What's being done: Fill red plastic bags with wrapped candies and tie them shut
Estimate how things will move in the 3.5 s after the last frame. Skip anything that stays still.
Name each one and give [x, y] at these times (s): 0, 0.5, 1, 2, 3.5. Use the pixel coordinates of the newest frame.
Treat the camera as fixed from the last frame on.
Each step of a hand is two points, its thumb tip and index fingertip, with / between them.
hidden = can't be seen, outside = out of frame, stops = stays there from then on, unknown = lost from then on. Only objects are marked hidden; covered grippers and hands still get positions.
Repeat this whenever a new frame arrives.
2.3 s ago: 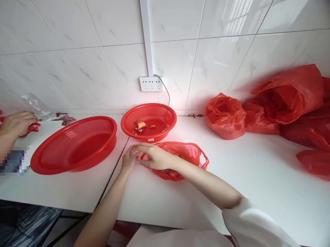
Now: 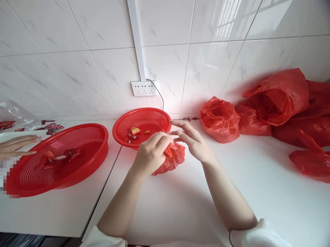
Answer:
red plastic bag: [170, 155] [174, 168] [175, 152] [192, 161] [326, 179]
left hand: [158, 147]/[172, 146] [163, 140]/[169, 139] [160, 139]/[154, 147] [160, 154]/[154, 154] [161, 154]/[159, 155]
right hand: [179, 131]/[171, 124] [179, 136]/[177, 132] [193, 120]/[188, 126] [175, 155]/[178, 140] [236, 101]/[230, 104]

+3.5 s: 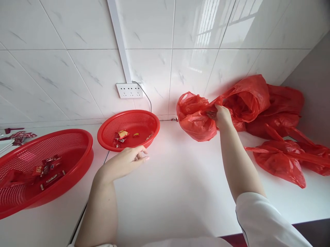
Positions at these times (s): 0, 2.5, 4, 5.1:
red plastic bag: [202, 110] [160, 144] [165, 163] [161, 171]
left hand: [149, 157]/[148, 159] [138, 129]/[142, 124] [147, 159]/[151, 165] [159, 188]/[155, 176]
right hand: [216, 103]/[211, 106] [175, 137]/[172, 133] [176, 161]/[173, 168] [177, 184]/[174, 168]

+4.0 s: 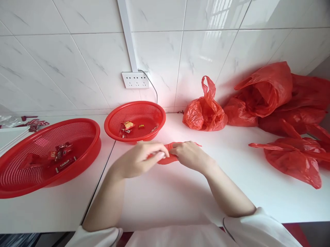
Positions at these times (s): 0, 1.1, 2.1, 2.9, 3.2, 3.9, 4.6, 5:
red plastic bag: [170, 153] [165, 161] [163, 169] [166, 167] [165, 168] [160, 163] stops
red plastic colander basket: [135, 121] [135, 121] [135, 121] [135, 121] [135, 121] [135, 121] [137, 108] [158, 109]
yellow wrapped candy packet: [129, 125] [129, 125] [129, 125] [129, 125] [129, 125] [129, 125] [146, 131] [159, 134]
dark red patterned candy: [154, 128] [154, 128] [154, 128] [154, 128] [154, 128] [154, 128] [156, 124] [171, 126]
small orange candy: [141, 126] [141, 126] [141, 126] [141, 126] [141, 126] [141, 126] [151, 131] hidden
red and white wrapped candy: hidden hidden hidden hidden hidden hidden [135, 131] [147, 136]
small red wrapped candy: hidden hidden hidden hidden hidden hidden [140, 134] [152, 138]
left hand: [153, 149]/[156, 155] [163, 177]/[159, 166] [161, 180]/[161, 173] [152, 171]/[154, 162] [146, 172]/[165, 159] [134, 136]/[141, 140] [142, 146]/[143, 142] [156, 154]/[157, 146]
right hand: [181, 152]/[178, 159] [180, 174]/[178, 159] [169, 176]/[165, 177] [182, 162]/[180, 164] [176, 175]/[164, 152] [169, 152]/[164, 147] [173, 137]/[168, 134] [155, 144]/[162, 130]

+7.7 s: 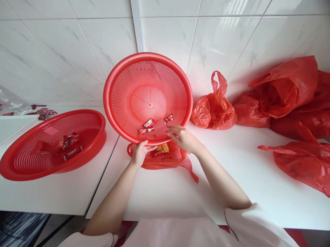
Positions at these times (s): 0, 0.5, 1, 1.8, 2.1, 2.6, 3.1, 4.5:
red plastic colander basket: [148, 99] [160, 105] [146, 98] [145, 95] [154, 97] [155, 94] [165, 96] [168, 83]
dark red patterned candy: [168, 119] [168, 139] [168, 160] stops
red and white wrapped candy: [148, 123] [154, 127] [147, 123] [149, 124] [155, 126] [156, 127] [160, 130] [165, 155]
small red wrapped candy: [146, 130] [152, 133] [146, 130] [143, 130] [149, 132] [161, 159] stops
left hand: [148, 140]/[149, 136] [152, 142]/[153, 138] [148, 140]/[147, 132] [147, 139]/[148, 132] [152, 142]/[152, 133] [149, 141]/[149, 133] [152, 143]/[152, 134] [92, 167]/[74, 160]
right hand: [170, 134]/[164, 132] [169, 146]/[165, 142] [169, 137]/[163, 137] [165, 141]/[157, 139] [163, 140]/[156, 134] [164, 143]/[155, 140] [164, 141]/[159, 130] [191, 118]/[197, 112]

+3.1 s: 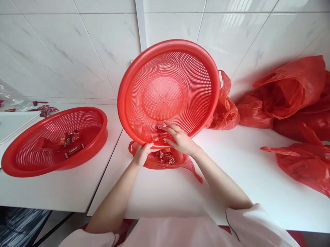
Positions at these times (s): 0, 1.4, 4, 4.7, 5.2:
red plastic bag: [165, 158] [165, 158] [167, 154] [164, 157] [158, 156]
red plastic colander basket: [168, 95] [174, 80] [60, 137] stops
red and white wrapped candy: [162, 128] [167, 154] [167, 154] [167, 154] hidden
left hand: [153, 142]/[154, 132] [93, 164]/[75, 157] [138, 145]/[130, 141] [138, 139]/[139, 131] [119, 143]/[116, 135]
right hand: [166, 140]/[161, 129] [194, 118]/[200, 111] [150, 160]/[146, 147] [187, 155]/[190, 136] [209, 135]/[206, 130]

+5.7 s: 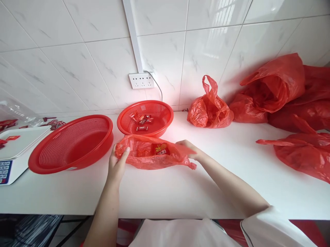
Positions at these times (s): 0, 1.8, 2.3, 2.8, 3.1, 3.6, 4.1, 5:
red plastic bag: [154, 152] [168, 147] [162, 140] [169, 146] [174, 141] [170, 145] [168, 151] [162, 140]
left hand: [130, 147]/[127, 141] [151, 148]/[154, 145] [140, 118]/[156, 129] [164, 128]/[172, 132] [173, 135]/[172, 135] [163, 127]/[163, 135] [174, 140]/[176, 139] [161, 130]/[167, 131]

